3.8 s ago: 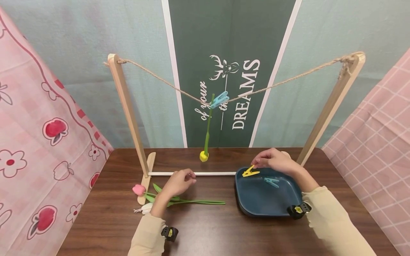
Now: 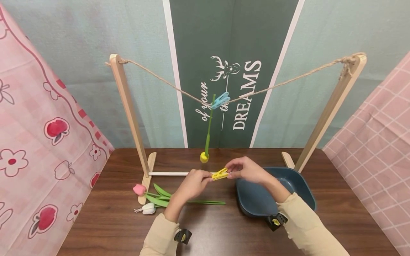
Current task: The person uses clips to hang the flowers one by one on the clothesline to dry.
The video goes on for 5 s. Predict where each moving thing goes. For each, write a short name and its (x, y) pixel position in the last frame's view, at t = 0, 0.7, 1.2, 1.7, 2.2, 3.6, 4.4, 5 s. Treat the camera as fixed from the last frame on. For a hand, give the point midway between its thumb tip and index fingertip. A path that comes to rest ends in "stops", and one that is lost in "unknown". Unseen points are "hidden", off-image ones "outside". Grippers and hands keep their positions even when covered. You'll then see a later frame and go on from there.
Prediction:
yellow clothespin: (220, 174) (222, 174) (225, 173) (229, 173) (233, 172) (238, 175) (239, 174) (241, 173)
left hand: (218, 181) (217, 181) (210, 182) (200, 189) (192, 197) (189, 206) (189, 205) (188, 198)
right hand: (231, 176) (234, 175) (237, 173) (241, 173) (246, 173) (250, 175) (252, 174) (254, 174)

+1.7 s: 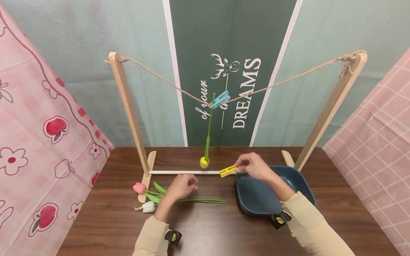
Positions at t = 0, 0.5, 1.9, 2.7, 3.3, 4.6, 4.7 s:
yellow clothespin: (229, 171) (233, 171) (237, 173) (238, 173) (240, 172) stops
white tulip: (183, 201) (183, 201) (183, 202) (183, 200) (184, 195) (190, 173) (190, 172)
left hand: (200, 188) (192, 196) (189, 205) (189, 204) (188, 197) (194, 175) (195, 174)
right hand: (241, 171) (246, 172) (250, 174) (252, 173) (254, 173) stops

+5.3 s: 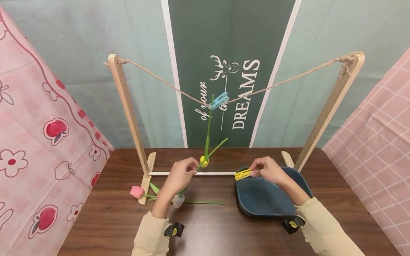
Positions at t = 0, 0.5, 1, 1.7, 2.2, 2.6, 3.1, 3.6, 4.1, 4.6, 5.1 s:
yellow clothespin: (243, 174) (244, 175) (244, 175) (246, 175) (247, 176) (247, 176) (248, 176) (248, 176) (248, 175) (248, 172) (249, 164)
white tulip: (195, 169) (199, 168) (203, 163) (210, 151) (213, 145) (216, 140) (217, 138) (218, 137) (218, 137) (219, 136) (220, 134)
left hand: (201, 171) (203, 168) (207, 165) (215, 152) (219, 143) (221, 139) (223, 137) (223, 137) stops
right hand: (256, 175) (256, 176) (257, 176) (259, 176) (259, 176) (259, 177) (260, 177) (260, 176) (261, 176) (261, 172) (262, 164)

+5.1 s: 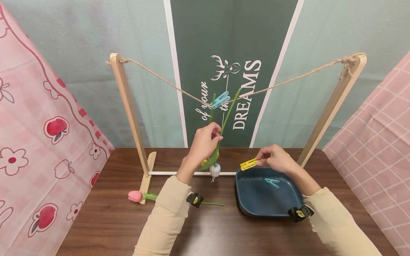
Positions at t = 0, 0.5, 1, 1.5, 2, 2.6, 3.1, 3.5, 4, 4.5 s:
yellow clothespin: (249, 164) (250, 154) (250, 147) (249, 140) (248, 130) (249, 114) (249, 102) (249, 95) (248, 92) (246, 97)
right hand: (262, 165) (264, 155) (264, 146) (263, 138) (264, 127) (264, 111) (265, 98) (265, 91) (263, 88) (261, 92)

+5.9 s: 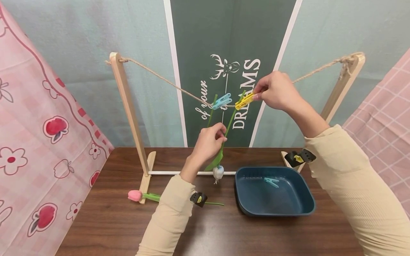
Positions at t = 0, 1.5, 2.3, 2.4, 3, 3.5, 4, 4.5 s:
left hand: (230, 136) (228, 134) (225, 135) (224, 135) (222, 138) (217, 141) (212, 144) (208, 147)
right hand: (260, 96) (263, 97) (264, 103) (264, 104) (264, 115) (267, 123) (269, 133) (272, 141)

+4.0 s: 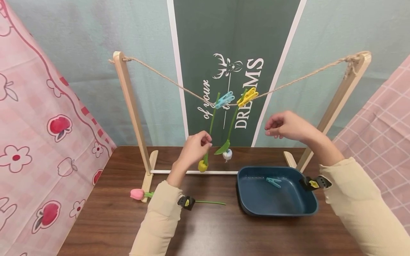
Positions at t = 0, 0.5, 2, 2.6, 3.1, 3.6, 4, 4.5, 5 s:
left hand: (214, 143) (210, 147) (198, 157) (194, 162) (190, 166) (188, 172) (188, 173) (188, 175) (188, 177)
right hand: (272, 132) (275, 140) (284, 160) (285, 167) (287, 173) (288, 180) (287, 184) (288, 189) (289, 190)

